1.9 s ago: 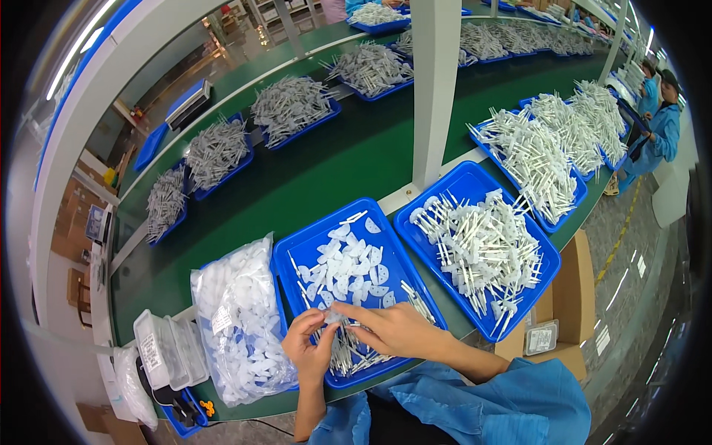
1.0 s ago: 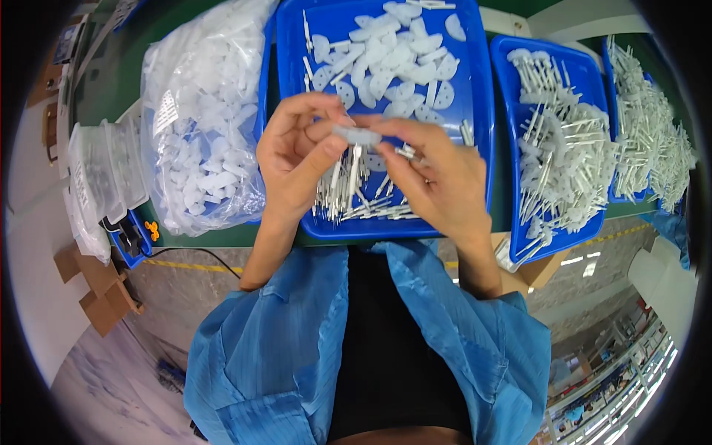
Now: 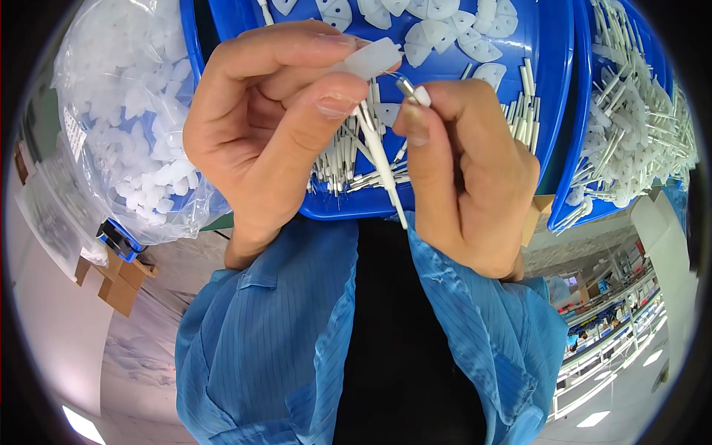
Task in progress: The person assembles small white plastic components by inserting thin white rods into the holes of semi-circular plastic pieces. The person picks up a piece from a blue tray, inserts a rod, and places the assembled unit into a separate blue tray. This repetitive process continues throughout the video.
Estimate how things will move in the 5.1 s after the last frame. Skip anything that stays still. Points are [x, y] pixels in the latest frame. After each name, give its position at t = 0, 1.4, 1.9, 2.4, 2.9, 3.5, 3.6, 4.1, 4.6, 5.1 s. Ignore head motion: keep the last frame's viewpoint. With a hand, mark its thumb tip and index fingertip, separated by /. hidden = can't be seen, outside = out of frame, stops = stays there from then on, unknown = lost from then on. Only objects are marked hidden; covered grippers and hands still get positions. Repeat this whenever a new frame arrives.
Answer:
white semicircular plastic piece: [368, 59] [404, 153] [392, 137] [396, 188] [685, 201] hidden hidden hidden hidden hidden
white semicircular plastic piece: hidden [369, 61] [369, 61] [369, 61] [369, 61] [355, 71] [368, 80] [351, 77] [345, 95] [373, 61]
thin white rod with metal tip: hidden hidden hidden hidden hidden hidden hidden [465, 149] [392, 146] [420, 138]
left hand: [333, 92]/[327, 44] [398, 235]/[346, 128] [395, 177]/[376, 157] [381, 205]/[346, 231] [377, 140]/[330, 96] [360, 89]/[342, 40] [362, 89]/[339, 36] [355, 92]/[348, 10] [348, 109]/[338, 25] [342, 95]/[324, 31]
right hand: [417, 114]/[415, 101] [389, 162]/[408, 120] [420, 159]/[408, 111] [439, 200]/[397, 137] [678, 221]/[688, 190] [479, 157]/[465, 124] [464, 136]/[455, 103] [460, 150]/[459, 121] [379, 147]/[385, 127] [402, 125]/[413, 112]

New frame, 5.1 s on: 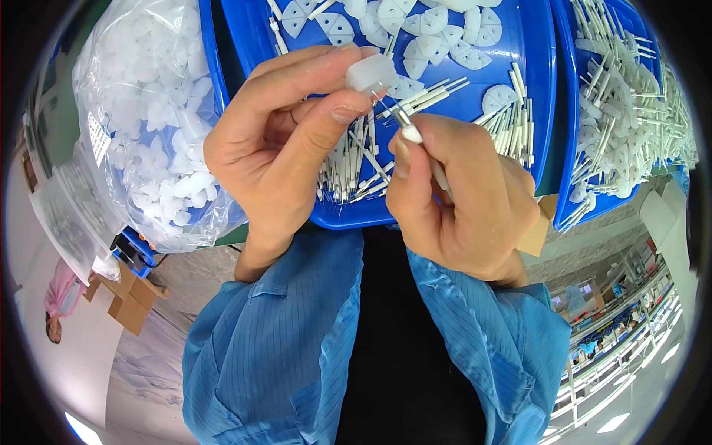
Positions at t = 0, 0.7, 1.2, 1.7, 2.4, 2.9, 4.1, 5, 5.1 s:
white semicircular plastic piece: [370, 75] [373, 102] [383, 163] [378, 150] [334, 116] [333, 80] [366, 103] [391, 163] [393, 164]
thin white rod with metal tip: [414, 136] [399, 129] [402, 186] [384, 185] [351, 185] [343, 167] [360, 137] hidden hidden
thin white rod with metal tip: hidden hidden hidden hidden hidden [476, 99] [399, 113] hidden hidden
left hand: [346, 105]/[329, 51] [362, 130]/[324, 93] [387, 220]/[327, 160] [388, 210]/[347, 154] [321, 161]/[295, 77] [280, 113]/[308, 48] [366, 150]/[334, 83] [391, 239]/[357, 134] [386, 226]/[357, 134]
right hand: [398, 127]/[406, 113] [380, 134]/[388, 126] [383, 190]/[394, 166] [399, 178]/[407, 149] [422, 131]/[411, 106] [473, 107]/[485, 83] [397, 130]/[397, 112] [390, 196]/[396, 147] [384, 189]/[392, 150]

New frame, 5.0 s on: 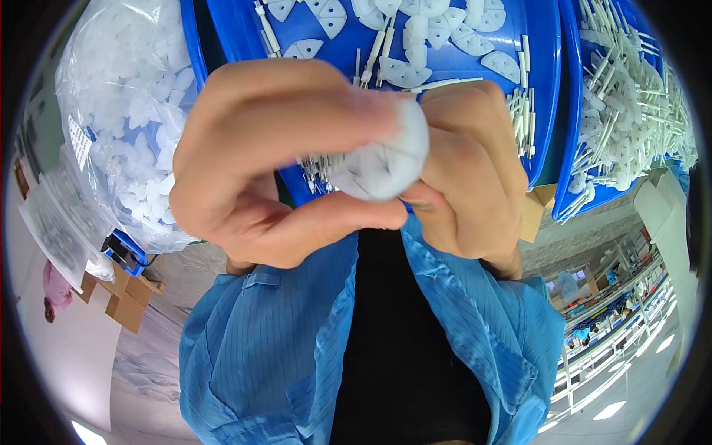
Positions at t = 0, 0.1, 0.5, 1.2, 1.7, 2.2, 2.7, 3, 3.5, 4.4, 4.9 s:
white semicircular plastic piece: [389, 156] [391, 156] [414, 161] [360, 77] [380, 92] [394, 112] [380, 118] [365, 118] [380, 140] [548, 167] hidden
white semicircular plastic piece: [404, 73] [404, 73] [404, 73] [404, 73] [404, 73] [404, 73] [404, 73] [404, 73] [404, 73] [404, 73] [403, 97]
thin white rod with metal tip: hidden hidden hidden [358, 186] [364, 197] [390, 180] [365, 191] [368, 197] [373, 208] hidden hidden
thin white rod with metal tip: hidden hidden hidden [388, 174] [390, 189] [404, 177] [369, 197] hidden hidden hidden hidden
thin white rod with metal tip: hidden hidden hidden [455, 137] [432, 146] [425, 139] [418, 146] [403, 126] [400, 154] hidden hidden
left hand: [391, 239]/[352, 125] [384, 224]/[352, 125] [390, 208]/[379, 188] [323, 112]/[310, 55] [336, 137]/[307, 60] [359, 177]/[339, 91] [372, 159]/[346, 83] [380, 182]/[326, 89] [374, 201]/[337, 109] [416, 191]/[396, 153] [377, 100]/[378, 89]
right hand: [388, 190]/[394, 138] [382, 183]/[389, 140] [441, 157]/[421, 165] [435, 143]/[440, 120] [420, 139]/[418, 128] [423, 147]/[419, 128] [421, 142]/[420, 128] [408, 132]/[406, 117] [374, 150]/[384, 120] [610, 202]/[570, 127] [618, 137]/[623, 107]

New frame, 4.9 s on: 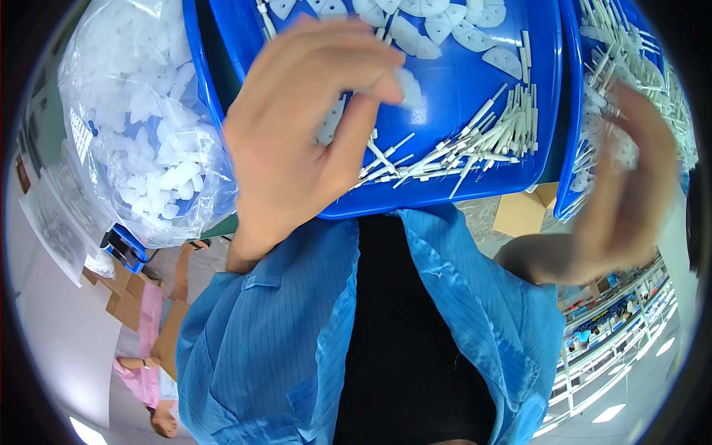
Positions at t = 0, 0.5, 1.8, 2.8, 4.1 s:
white semicircular plastic piece: [405, 89] [328, 63] [337, 51] [361, 66] [392, 161]
thin white rod with metal tip: hidden [480, 70] [400, 128] [398, 114] [412, 185]
left hand: [378, 93]/[379, 81] [323, 94]/[315, 25] [285, 74]/[258, 7] [342, 100]/[319, 61] [386, 225]/[334, 147]
right hand: [621, 130]/[626, 100] [482, 91]/[494, 66] [380, 140]/[371, 107] [402, 133]/[401, 131] [357, 192]/[375, 154]

